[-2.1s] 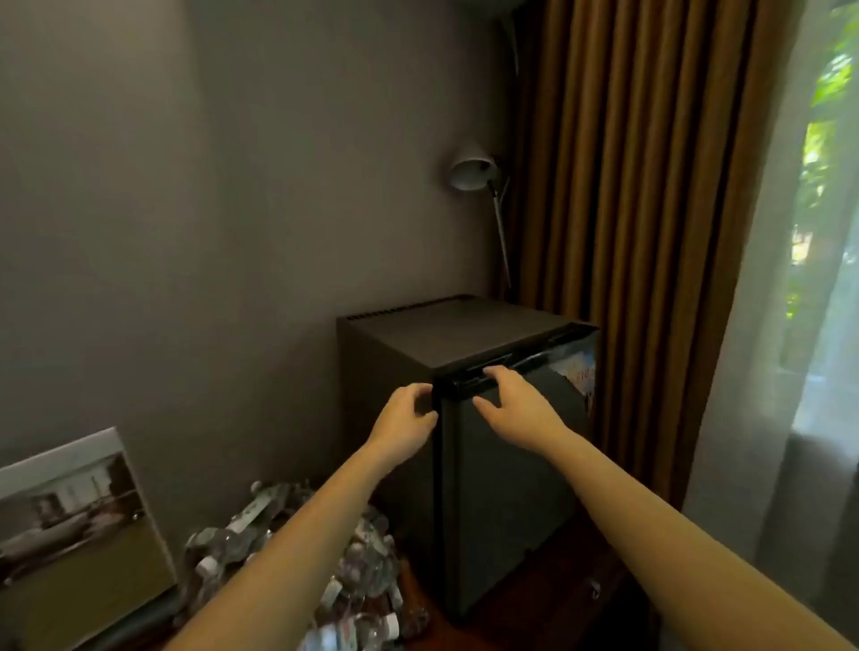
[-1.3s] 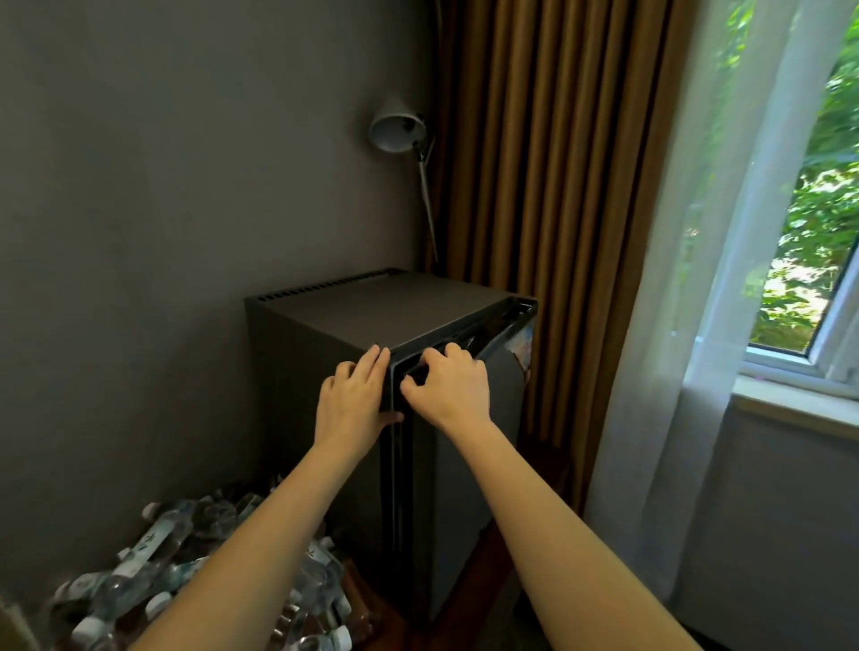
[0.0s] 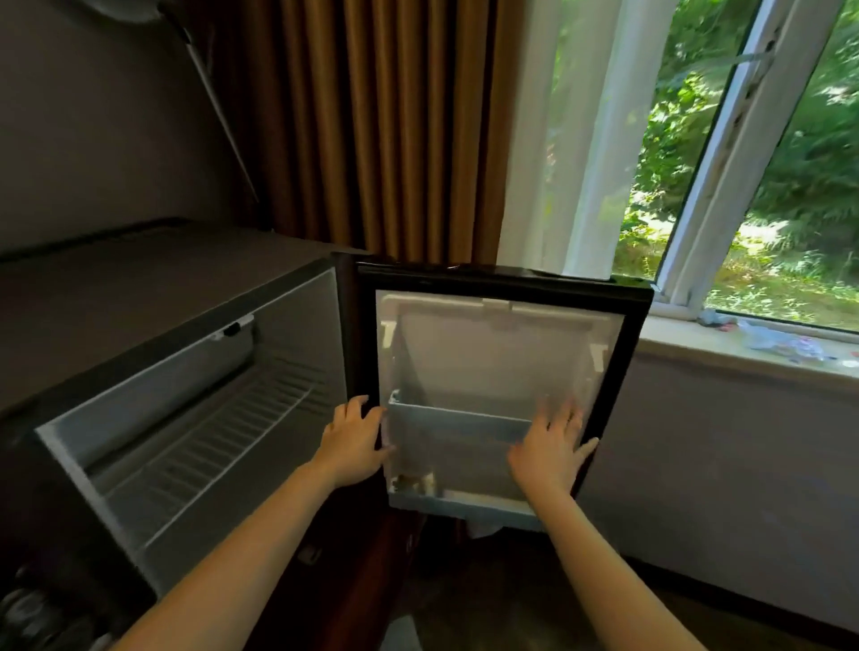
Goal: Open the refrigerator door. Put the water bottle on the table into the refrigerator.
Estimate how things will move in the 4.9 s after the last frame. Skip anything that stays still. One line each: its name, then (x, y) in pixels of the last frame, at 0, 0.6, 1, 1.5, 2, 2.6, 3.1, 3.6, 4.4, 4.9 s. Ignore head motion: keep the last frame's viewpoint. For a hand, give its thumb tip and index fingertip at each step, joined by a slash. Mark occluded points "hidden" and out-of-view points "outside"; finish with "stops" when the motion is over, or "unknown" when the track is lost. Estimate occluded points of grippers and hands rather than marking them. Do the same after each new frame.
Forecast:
mini refrigerator door: (494, 400) (419, 386) stops
clear water bottle with white cap: hidden outside outside outside outside (288, 498) (266, 384) (252, 357) (257, 339) (258, 337)
left hand: (398, 442)/(387, 405) (234, 629)/(234, 624) outside outside outside (284, 509)/(271, 505) (264, 390)/(241, 378) (265, 392)/(225, 355) (265, 383)/(253, 378) (248, 517)/(242, 504)
right hand: (519, 437)/(549, 391) (273, 565)/(254, 565) outside outside outside (296, 502)/(283, 465) (275, 387)/(268, 355) (262, 376)/(252, 343) (264, 368)/(264, 357) (275, 458)/(265, 456)

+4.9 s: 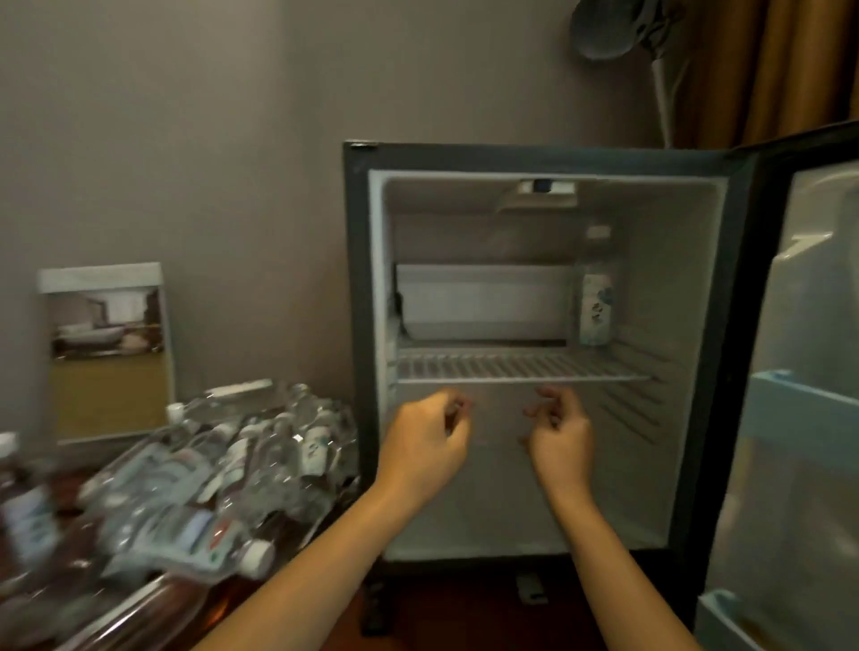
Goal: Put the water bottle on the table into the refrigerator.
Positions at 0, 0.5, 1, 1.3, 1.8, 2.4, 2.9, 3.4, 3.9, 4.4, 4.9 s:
clear water bottle with white cap: (134, 617) outside outside outside outside (224, 635) (334, 610) (444, 470) (548, 302) (557, 299) (553, 291)
left hand: (466, 410)/(473, 406) (188, 552)/(183, 555) outside outside outside outside/(196, 647) outside/(346, 589) (465, 513)/(448, 477) (562, 343)/(540, 324) (568, 330)/(543, 317) (563, 318)/(537, 309)
right hand: (540, 414)/(528, 394) (264, 577)/(254, 587) (147, 631)/(167, 599) (177, 618)/(173, 619) (175, 612)/(195, 609) (264, 535)/(288, 514) (306, 525)/(342, 469) (455, 482)/(467, 447) (522, 362)/(555, 323) (536, 352)/(559, 324) (544, 337)/(564, 334)

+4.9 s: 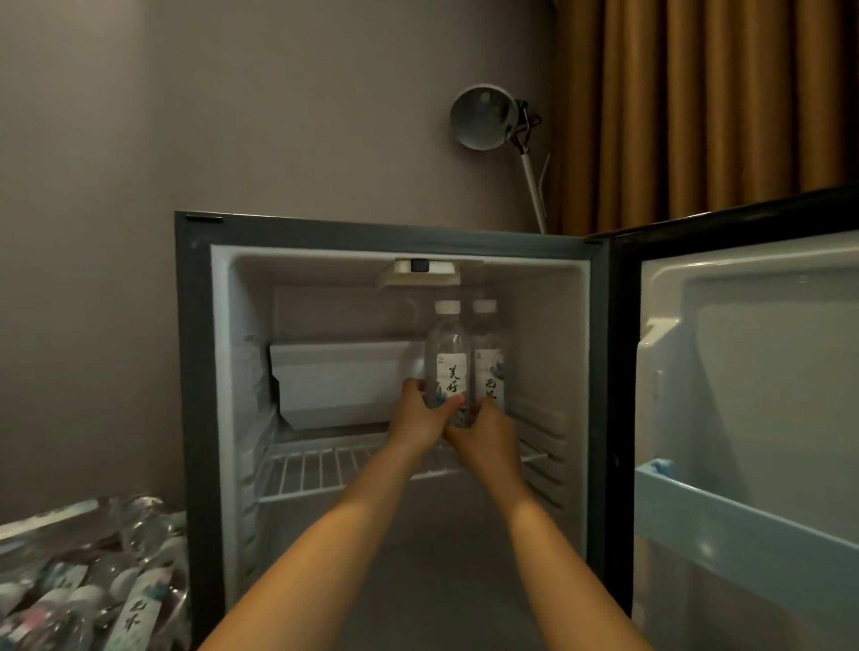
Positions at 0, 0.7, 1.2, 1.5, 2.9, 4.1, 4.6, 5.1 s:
clear water bottle with white cap: outside outside outside outside outside (381, 470) (402, 386) (406, 378)
left hand: (460, 395)/(435, 385) (434, 401)/(409, 396) (242, 519)/(261, 526) outside outside (367, 477)/(378, 458) (390, 394)/(398, 384) (398, 393)/(383, 369)
right hand: (442, 417)/(463, 411) (465, 435)/(463, 427) (328, 555)/(309, 550) outside outside (360, 574)/(412, 463) (391, 456)/(410, 395) (394, 435)/(413, 404)

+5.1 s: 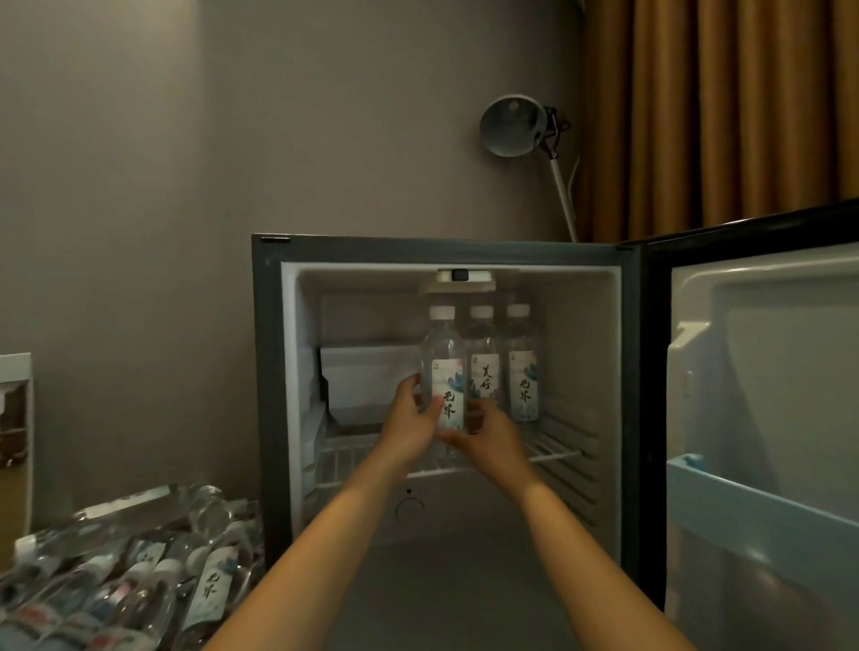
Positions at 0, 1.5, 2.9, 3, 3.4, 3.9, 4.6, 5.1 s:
clear water bottle with white cap: outside outside outside outside outside (190, 639) (412, 389) (406, 381)
left hand: (438, 392)/(423, 370) (280, 564)/(287, 555) outside outside outside (188, 638)/(204, 600) (405, 402)/(394, 374) (400, 401)/(392, 379)
right hand: (435, 432)/(451, 403) (305, 610)/(303, 629) outside outside outside outside (381, 443)/(412, 392) (388, 433)/(412, 390)

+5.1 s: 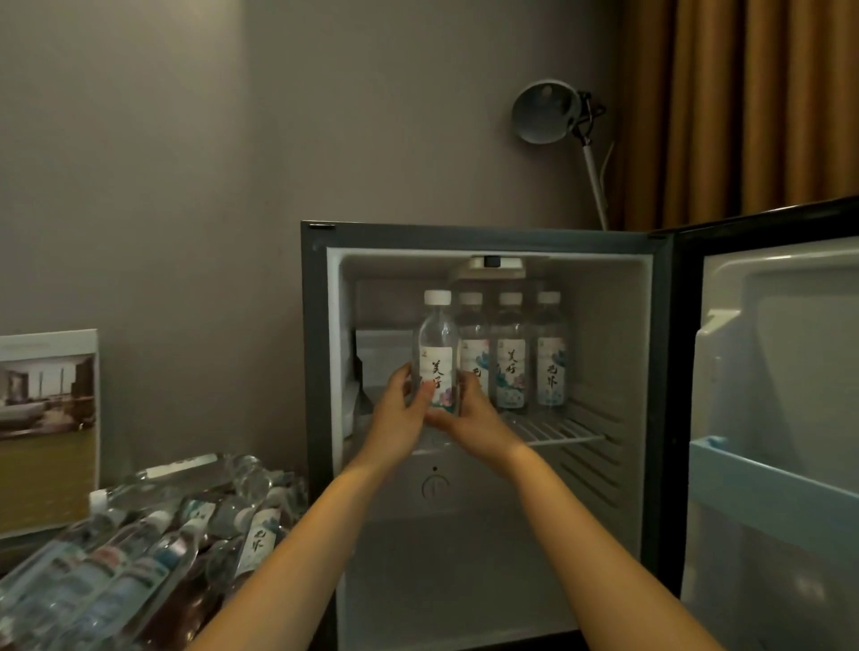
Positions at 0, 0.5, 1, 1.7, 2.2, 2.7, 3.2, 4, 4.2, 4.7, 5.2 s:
clear water bottle with white cap: (258, 545) (258, 545) (258, 545) (258, 545) (258, 545) (261, 555) (237, 542) (267, 473) (349, 430) (408, 373) (396, 366)
left hand: (431, 380)/(424, 360) (430, 389)/(414, 362) (423, 386)/(408, 362) (311, 495)/(326, 480) (211, 600)/(216, 578) (246, 558)/(255, 562) (226, 584)/(220, 561) (253, 547)/(237, 490) (335, 495)/(320, 443) (400, 415)/(384, 371) (397, 437)/(371, 373)
right hand: (420, 410)/(442, 371) (433, 404)/(449, 396) (432, 402)/(442, 418) (382, 494)/(367, 512) (241, 577)/(269, 546) (249, 565)/(263, 553) (227, 601)/(259, 536) (257, 565)/(291, 477) (332, 507)/(366, 436) (405, 422)/(422, 364) (390, 415)/(405, 393)

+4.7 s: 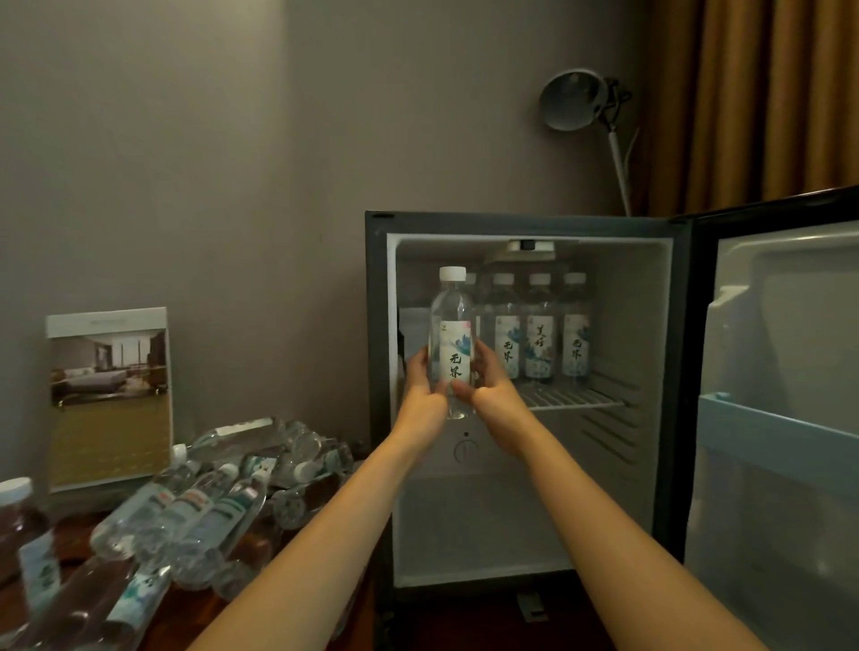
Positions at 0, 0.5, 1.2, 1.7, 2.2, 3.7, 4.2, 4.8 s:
clear water bottle with white cap: (454, 342) (441, 338) (431, 335) stops
clear water bottle with white cap: hidden hidden hidden hidden hidden (343, 641) (386, 560) (501, 514)
left hand: (449, 377)/(432, 341) (443, 398)/(420, 343) (449, 393)/(418, 348) (447, 395)/(417, 345) (369, 494)/(384, 460) (314, 608)/(332, 615) (390, 571)/(380, 523) (511, 540)/(494, 476)
right hand: (451, 384)/(464, 336) (436, 380)/(447, 362) (435, 379)/(443, 372) (442, 388)/(443, 368) (411, 477)/(404, 481) outside/(351, 603) (365, 618)/(392, 545) (486, 566)/(492, 510)

